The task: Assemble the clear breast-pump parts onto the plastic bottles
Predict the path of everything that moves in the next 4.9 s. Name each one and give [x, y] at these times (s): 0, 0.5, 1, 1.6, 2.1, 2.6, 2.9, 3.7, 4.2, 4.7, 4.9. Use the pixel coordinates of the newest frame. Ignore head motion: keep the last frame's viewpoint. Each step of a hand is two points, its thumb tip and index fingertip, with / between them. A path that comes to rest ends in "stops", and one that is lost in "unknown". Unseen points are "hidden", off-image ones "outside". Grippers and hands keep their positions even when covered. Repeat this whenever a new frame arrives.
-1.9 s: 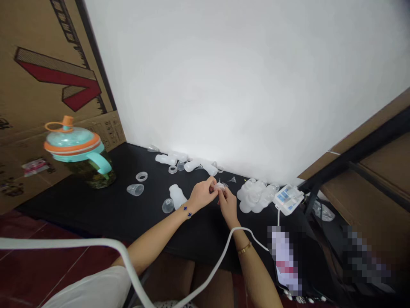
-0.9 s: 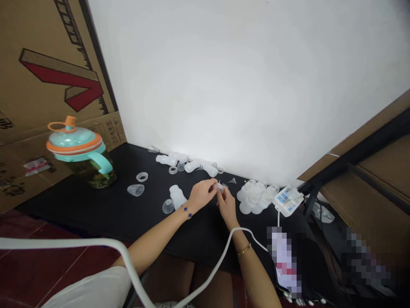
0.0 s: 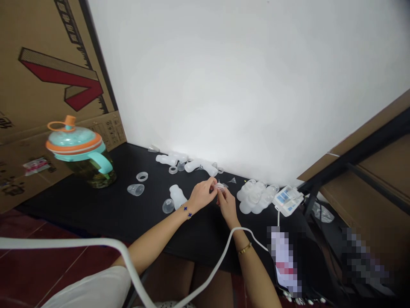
right hand: [219, 188]/[218, 196] [219, 189]/[218, 196] [219, 188]/[218, 197] [219, 189]/[219, 198] [222, 187]/[221, 188] [220, 188]/[219, 189] [219, 188]/[219, 189] [226, 185]/[223, 184] [223, 187]/[220, 185] stops

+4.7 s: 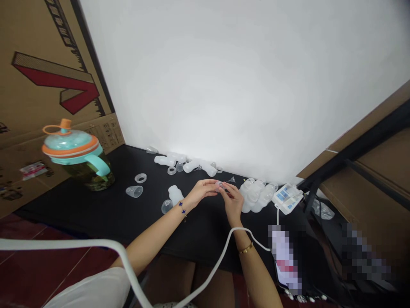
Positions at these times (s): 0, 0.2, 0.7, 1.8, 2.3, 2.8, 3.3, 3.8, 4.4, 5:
right hand: [221, 187]/[220, 183] [221, 187]/[220, 184] [215, 190]/[217, 183] [215, 192]/[216, 187] [223, 186]/[222, 187] [217, 190]/[218, 185] [215, 192]/[219, 193] [217, 190]/[219, 189] stops

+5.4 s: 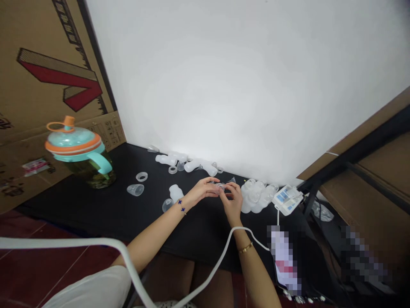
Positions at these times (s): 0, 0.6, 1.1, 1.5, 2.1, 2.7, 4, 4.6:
clear screw collar with nipple: [220, 187] [216, 190] [217, 190] [218, 191] [220, 190] [225, 185] [228, 183] [230, 183]
frosted white plastic bottle: [177, 196] [177, 196] [180, 199] [186, 201] [193, 193] [208, 187] [209, 180] [210, 182]
left hand: [220, 188]/[220, 182] [195, 173]/[190, 169] [188, 183]/[178, 181] [198, 189]/[187, 187] [203, 195]/[200, 183] [215, 190]/[214, 179] [214, 178]/[214, 175] [217, 180]/[215, 177]
right hand: [221, 189]/[222, 187] [219, 190]/[219, 189] [220, 190]/[220, 189] [220, 188]/[221, 190] [223, 187]/[223, 189] [228, 184]/[227, 185] [233, 182]/[230, 183] [235, 183]/[233, 183]

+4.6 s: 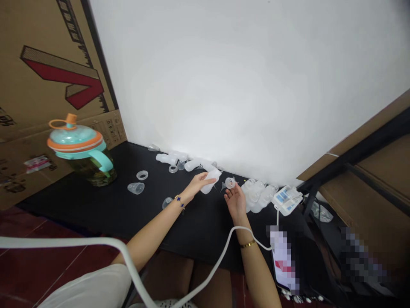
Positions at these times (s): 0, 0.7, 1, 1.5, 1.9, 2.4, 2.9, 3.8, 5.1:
frosted white plastic bottle: [210, 181] [215, 186] [215, 186] [215, 186] [214, 188] [214, 188] stops
left hand: [217, 180]/[215, 177] [219, 193]/[217, 182] [220, 194]/[218, 183] [221, 194]/[219, 183] [221, 191]/[220, 185] [221, 193]/[219, 183] stops

